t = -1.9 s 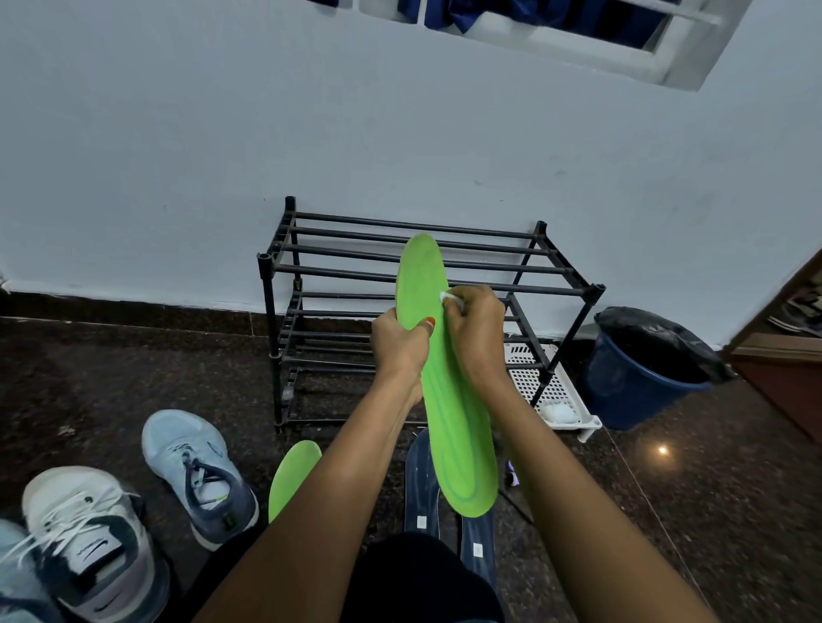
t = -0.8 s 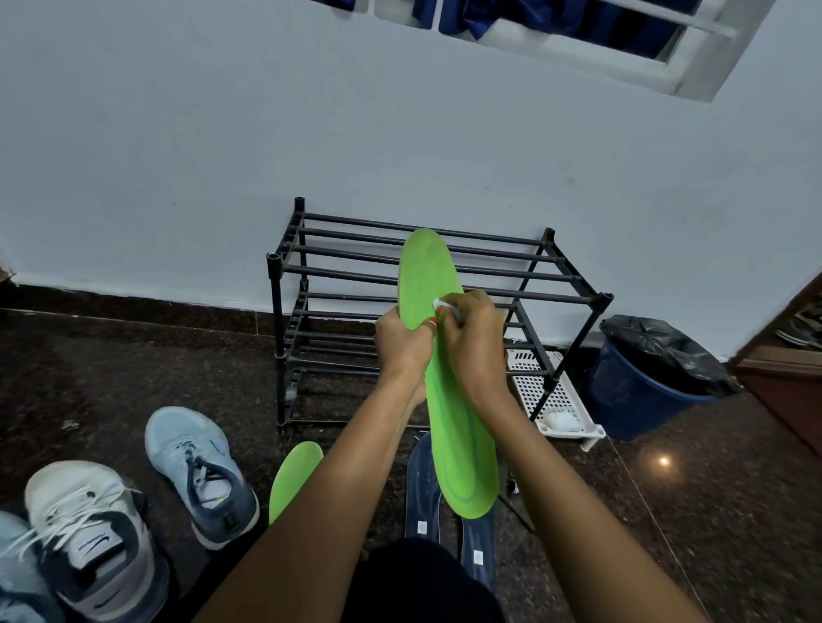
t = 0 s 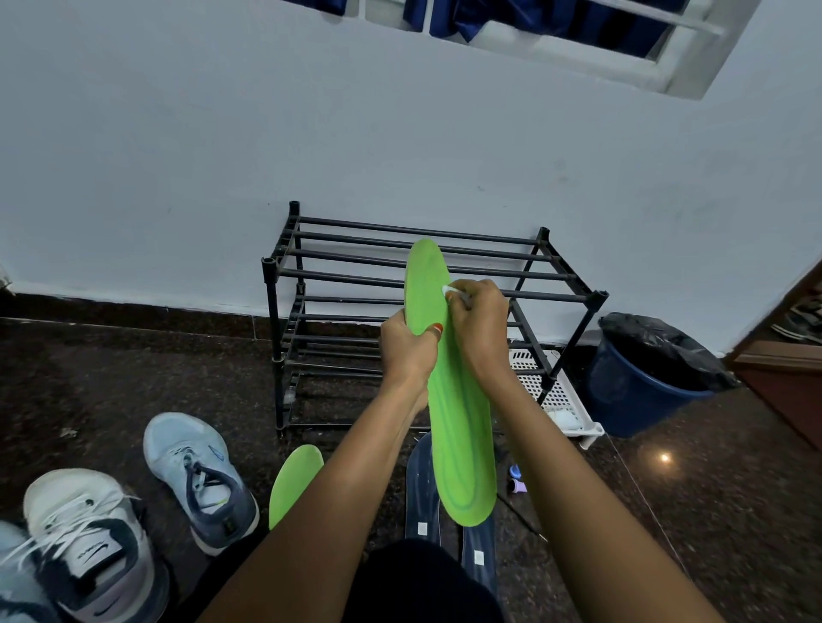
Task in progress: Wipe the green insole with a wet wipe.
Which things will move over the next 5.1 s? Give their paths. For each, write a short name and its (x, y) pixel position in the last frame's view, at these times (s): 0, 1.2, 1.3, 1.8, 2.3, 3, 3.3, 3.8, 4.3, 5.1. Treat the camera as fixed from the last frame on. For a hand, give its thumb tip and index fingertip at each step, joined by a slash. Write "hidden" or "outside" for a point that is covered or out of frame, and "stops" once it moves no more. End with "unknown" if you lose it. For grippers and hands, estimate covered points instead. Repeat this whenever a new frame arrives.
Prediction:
green insole: (448, 372) (433, 378) (428, 378) (430, 376) (430, 376) (432, 373) (443, 377) (449, 379) (446, 380) (430, 375)
white wet wipe: (451, 292) (445, 304) (435, 322) (433, 309) (430, 311) (434, 313) (445, 296) (453, 299) (447, 305) (436, 340)
left hand: (438, 329)/(438, 312) (428, 327)/(423, 312) (426, 328)/(422, 312) (424, 324)/(422, 307) (422, 324)/(419, 306) (422, 321)/(419, 304) (428, 321)/(425, 309) (435, 324)/(433, 312) (432, 325)/(430, 310) (417, 321)/(412, 309)
right hand: (454, 288)/(449, 288) (447, 306)/(441, 297) (439, 321)/(431, 313) (437, 309)/(429, 300) (435, 311)/(427, 301) (441, 318)/(436, 295) (452, 294)/(452, 292) (459, 297)/(458, 290) (452, 306)/(449, 297) (439, 337)/(433, 324)

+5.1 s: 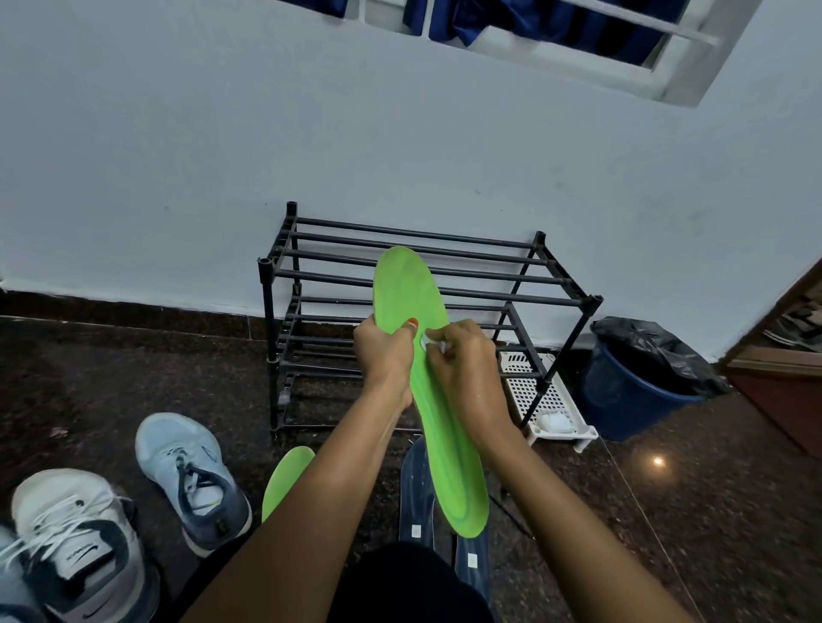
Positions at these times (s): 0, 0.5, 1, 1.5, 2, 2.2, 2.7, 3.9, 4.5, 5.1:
green insole: (425, 378) (426, 374) (428, 371) (427, 368) (429, 364) (415, 362) (433, 354) (429, 348) (413, 344) (407, 320)
white wet wipe: (432, 343) (435, 344) (441, 337) (435, 332) (440, 323) (427, 353) (458, 313) (430, 331) (418, 325) (402, 336)
left hand: (413, 323)/(408, 312) (415, 317)/(408, 306) (424, 324)/(422, 318) (421, 325)/(422, 321) (414, 320)/(413, 317) (404, 318)/(405, 315) (420, 310)/(423, 304) (414, 311)/(448, 315) (396, 305)/(431, 311) (387, 297)/(419, 305)
right hand: (434, 340)/(429, 327) (430, 344)/(428, 334) (437, 335)/(436, 318) (435, 330)/(431, 327) (441, 324)/(437, 323) (427, 352)/(423, 352) (453, 309)/(451, 305) (444, 335)/(431, 329) (421, 327)/(414, 327) (408, 340)/(398, 339)

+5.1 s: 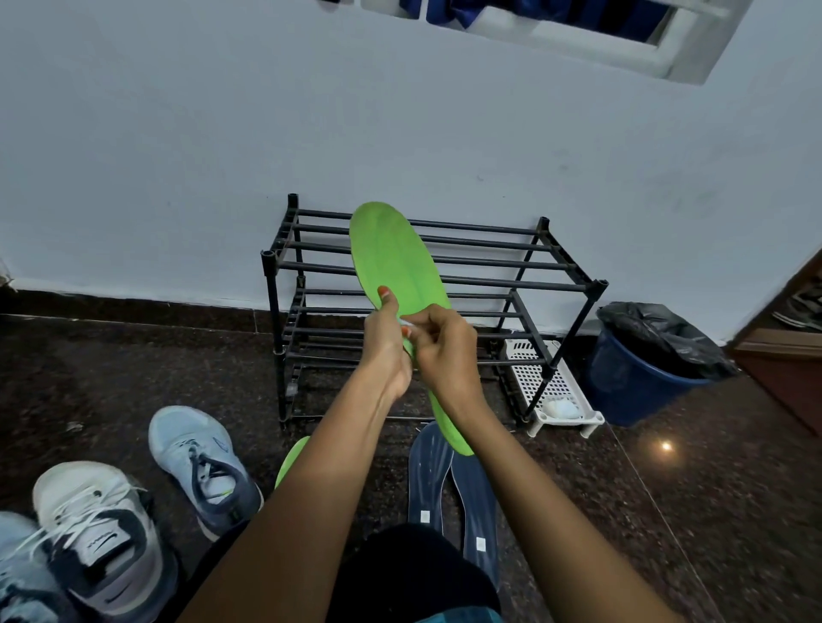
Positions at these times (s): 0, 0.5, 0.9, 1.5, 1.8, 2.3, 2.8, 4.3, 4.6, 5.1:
green insole: (411, 308) (411, 316) (413, 307) (412, 313) (413, 314) (418, 324) (432, 334) (440, 340) (431, 327) (427, 323)
white wet wipe: (406, 324) (418, 311) (412, 322) (419, 321) (404, 346) (426, 327) (442, 309) (451, 290) (436, 303) (432, 301)
left hand: (390, 286)/(423, 292) (391, 288)/(422, 293) (390, 288)/(416, 291) (389, 293)/(413, 298) (377, 287)/(402, 300) (397, 296)/(418, 301) (422, 311)/(428, 304) (432, 327)/(435, 307) (428, 323)/(436, 301) (425, 324)/(434, 305)
right hand: (412, 328)/(402, 327) (422, 315)/(415, 315) (422, 324)/(411, 323) (423, 322)/(416, 323) (408, 350)/(399, 349) (432, 326)/(424, 328) (445, 309)/(437, 310) (460, 295)/(450, 295) (443, 301)/(432, 297) (442, 299)/(427, 296)

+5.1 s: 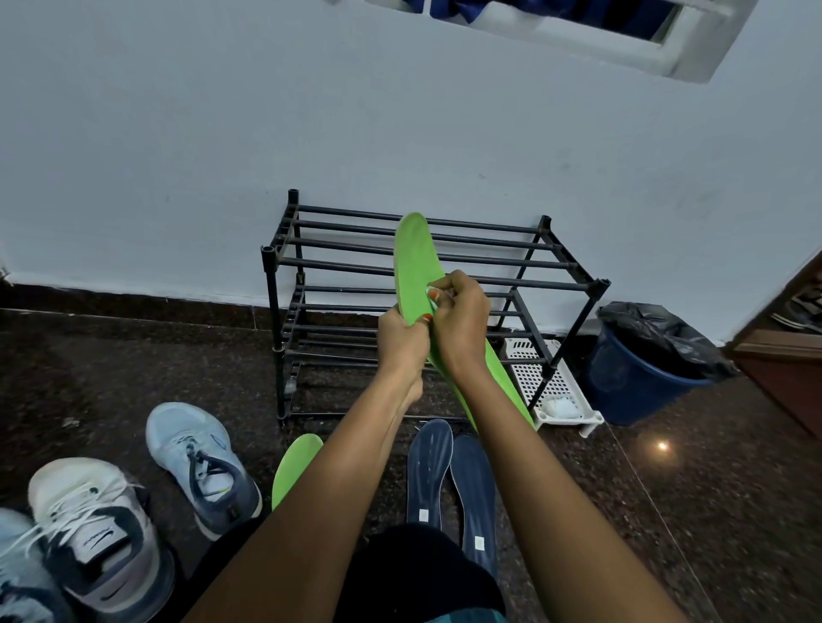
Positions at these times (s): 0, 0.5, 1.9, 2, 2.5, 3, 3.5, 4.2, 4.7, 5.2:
green insole: (429, 321) (426, 313) (439, 335) (433, 336) (431, 338) (438, 315) (424, 313) stops
white wet wipe: (434, 299) (430, 295) (446, 307) (434, 316) (436, 325) (462, 327) (428, 336) (413, 341) (420, 315) (431, 320)
left hand: (427, 322)/(436, 303) (429, 321)/(441, 306) (426, 326)/(431, 307) (421, 322)/(423, 302) (419, 315)/(426, 301) (429, 298)/(440, 299) (399, 290)/(437, 309) (399, 299)/(434, 316) (402, 301)/(439, 306) (405, 303)/(434, 306)
right hand: (443, 297)/(429, 293) (441, 295)/(428, 292) (455, 312)/(440, 308) (447, 322)/(435, 317) (438, 327)/(430, 327) (457, 316)/(457, 316) (439, 340)/(434, 312) (429, 344)/(414, 339) (437, 320)/(428, 319) (448, 330)/(435, 323)

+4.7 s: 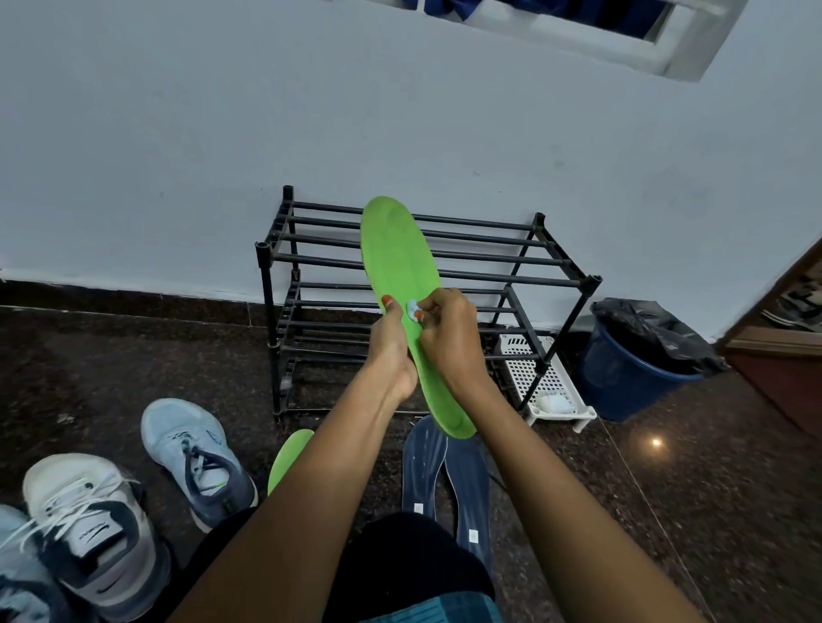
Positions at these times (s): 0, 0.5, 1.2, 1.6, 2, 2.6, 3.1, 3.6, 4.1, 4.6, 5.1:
green insole: (410, 306) (414, 307) (405, 297) (402, 290) (407, 296) (408, 295) (414, 300) (433, 284) (420, 284) (425, 284) (430, 286)
white wet wipe: (414, 310) (424, 314) (409, 311) (405, 313) (405, 334) (407, 333) (417, 336) (434, 312) (424, 321) (420, 329) (422, 331)
left hand: (395, 296)/(432, 301) (398, 298)/(427, 300) (390, 293)/(420, 296) (392, 292)/(421, 297) (384, 289)/(415, 298) (384, 287)/(414, 296) (391, 286)/(421, 296) (422, 269)/(458, 290) (385, 267)/(452, 290) (388, 276)/(453, 298) (389, 281)/(452, 298)
right hand: (430, 314)/(421, 314) (441, 325)/(428, 318) (429, 318)/(416, 313) (408, 311)/(410, 311) (422, 341)/(403, 332) (427, 343)/(411, 336) (424, 336)/(410, 328) (429, 300)/(427, 295) (421, 320)/(416, 315) (433, 329)/(416, 324) (436, 329)/(419, 327)

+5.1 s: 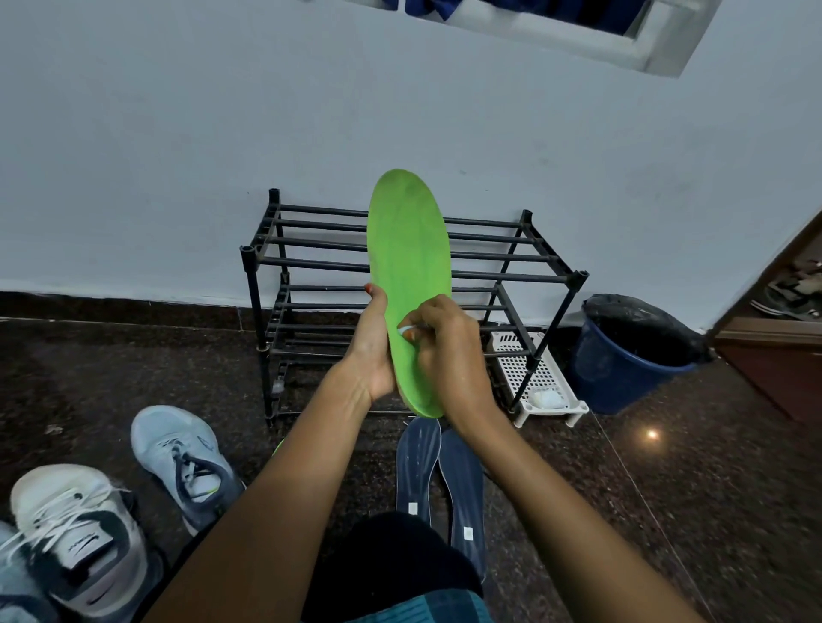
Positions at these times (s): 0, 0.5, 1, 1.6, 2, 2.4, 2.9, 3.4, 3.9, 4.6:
green insole: (414, 285) (410, 285) (403, 284) (397, 282) (387, 281) (390, 282) (394, 279) (381, 273) (379, 276) (418, 272)
white wet wipe: (407, 330) (395, 343) (391, 339) (389, 341) (384, 344) (400, 333) (403, 334) (375, 343) (377, 351) (412, 317)
left hand: (373, 282)/(436, 297) (370, 280)/(438, 300) (363, 279)/(433, 299) (356, 276)/(428, 295) (349, 274)/(422, 293) (351, 276)/(420, 291) (353, 275)/(425, 294) (344, 269)/(424, 284) (340, 271)/(420, 281) (415, 281)/(447, 299)
right hand: (421, 329)/(404, 327) (412, 341)/(395, 339) (412, 336)/(391, 334) (399, 340)/(385, 336) (394, 345)/(385, 339) (398, 332)/(395, 327) (405, 330)/(398, 329) (393, 338)/(377, 335) (402, 352)/(380, 348) (420, 311)/(414, 302)

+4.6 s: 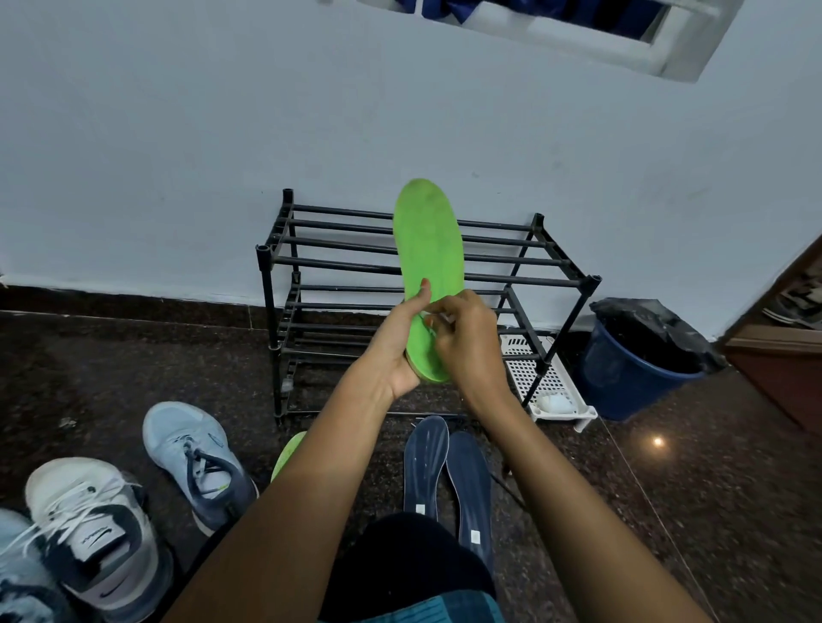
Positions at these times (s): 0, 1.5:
green insole: (435, 274) (421, 257)
white wet wipe: (428, 319) (412, 347)
left hand: (432, 283)/(464, 302) (385, 271)/(455, 290)
right hand: (436, 313)/(430, 304) (434, 354)/(412, 342)

